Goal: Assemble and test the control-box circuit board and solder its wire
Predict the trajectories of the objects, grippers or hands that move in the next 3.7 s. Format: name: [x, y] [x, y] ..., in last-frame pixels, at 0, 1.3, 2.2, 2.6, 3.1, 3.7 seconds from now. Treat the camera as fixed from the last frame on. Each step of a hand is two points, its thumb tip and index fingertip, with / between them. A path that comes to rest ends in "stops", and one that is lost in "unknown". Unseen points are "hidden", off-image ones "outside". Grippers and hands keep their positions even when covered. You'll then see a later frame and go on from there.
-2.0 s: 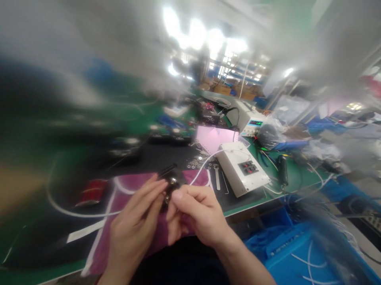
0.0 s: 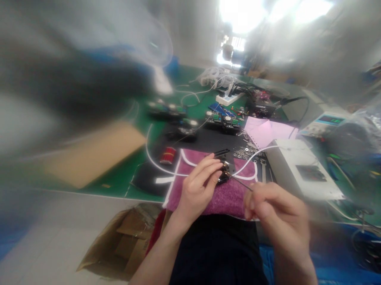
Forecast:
thin hex key: [243, 184] [253, 193] [250, 191] [249, 194] [246, 191] [265, 174]
left hand: [218, 174]/[223, 165] [221, 180]/[226, 176] [218, 178]/[223, 175] [216, 180]/[222, 175] stops
right hand: [251, 202]/[249, 212] [276, 196]/[271, 213] [264, 191]/[259, 206] [263, 195]/[262, 212] [260, 194]/[262, 213] [264, 187]/[265, 191]

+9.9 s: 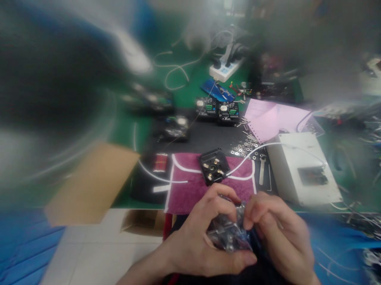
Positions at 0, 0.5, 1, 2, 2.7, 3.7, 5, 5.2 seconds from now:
silver metal valve: [229, 230] [243, 239] [238, 248] [192, 208] [216, 209] [220, 208] [223, 204] [227, 209]
clear plastic wrap: [229, 232] [242, 241] [237, 251] [190, 209] [218, 212] [221, 210] [224, 206] [228, 211]
left hand: [251, 268]/[234, 222] outside/[235, 236] [256, 283]/[236, 246] [192, 197]/[190, 195] [229, 230]/[213, 212] [221, 221]/[214, 205] [209, 205]/[210, 207] [213, 210]/[213, 214]
right hand: [259, 214]/[253, 225] [302, 253]/[284, 252] unknown

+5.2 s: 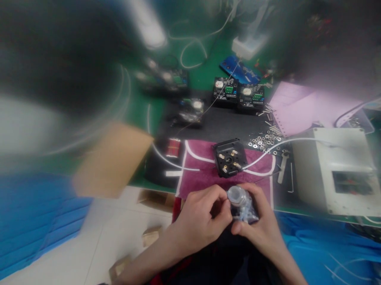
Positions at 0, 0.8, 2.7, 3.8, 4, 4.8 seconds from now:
silver metal valve: [241, 204] [254, 211] [276, 221] [265, 224] [257, 232] [271, 204]
clear plastic wrap: [242, 207] [257, 216] [270, 214] [261, 220] [252, 229] [237, 227]
left hand: [225, 203]/[226, 207] [258, 224]/[263, 231] [230, 200]/[236, 213] [244, 223]/[234, 214] [230, 219]/[226, 230] [220, 206]/[230, 223]
right hand: [230, 225]/[239, 190] [263, 196]/[235, 187] [273, 229]/[302, 188] [251, 235]/[265, 188] [249, 248]/[259, 198] [317, 215]/[274, 185]

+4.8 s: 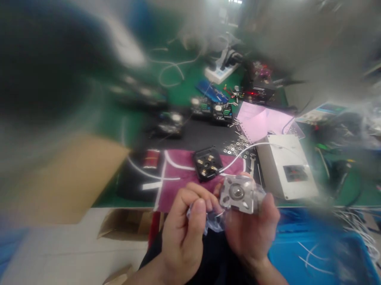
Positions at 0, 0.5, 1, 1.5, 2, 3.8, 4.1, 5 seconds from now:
silver metal valve: [240, 195] [249, 192] [236, 201] [231, 204] [234, 224] [197, 207] [200, 204] [181, 136]
clear plastic wrap: [213, 219] [208, 204] [225, 197] [216, 210] [218, 218] [165, 209] [163, 197] [146, 193]
left hand: [198, 203]/[207, 216] [198, 191]/[195, 191] [217, 205]/[219, 197] [212, 200]/[210, 203] [206, 199]/[209, 189] [145, 171]/[149, 189] [138, 163]/[149, 187] unknown
right hand: [269, 194]/[241, 179] [275, 189]/[250, 176] [250, 210]/[243, 181] [248, 203]/[234, 181] [256, 220]/[228, 197] [197, 214]/[195, 183] [195, 203]/[202, 176] [165, 141]/[189, 124]

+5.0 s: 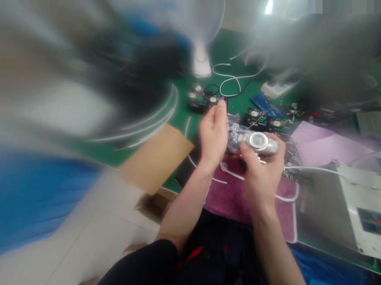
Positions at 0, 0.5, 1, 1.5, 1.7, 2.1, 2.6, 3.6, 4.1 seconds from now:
silver metal valve: [258, 145] [259, 192] [254, 189] [247, 196] [247, 197] [244, 195] [247, 193] [249, 191] [250, 193]
clear plastic wrap: [229, 188] [227, 183] [213, 198] [219, 199] [217, 198] [219, 192] [219, 190] [219, 188] [206, 193]
right hand: [244, 146]/[265, 135] [263, 201]/[261, 173] [254, 203]/[258, 173] [233, 211]/[248, 180] [234, 212]/[247, 184] [234, 207]/[244, 182] [235, 203]/[246, 180] [239, 199]/[250, 179] [247, 197]/[254, 181]

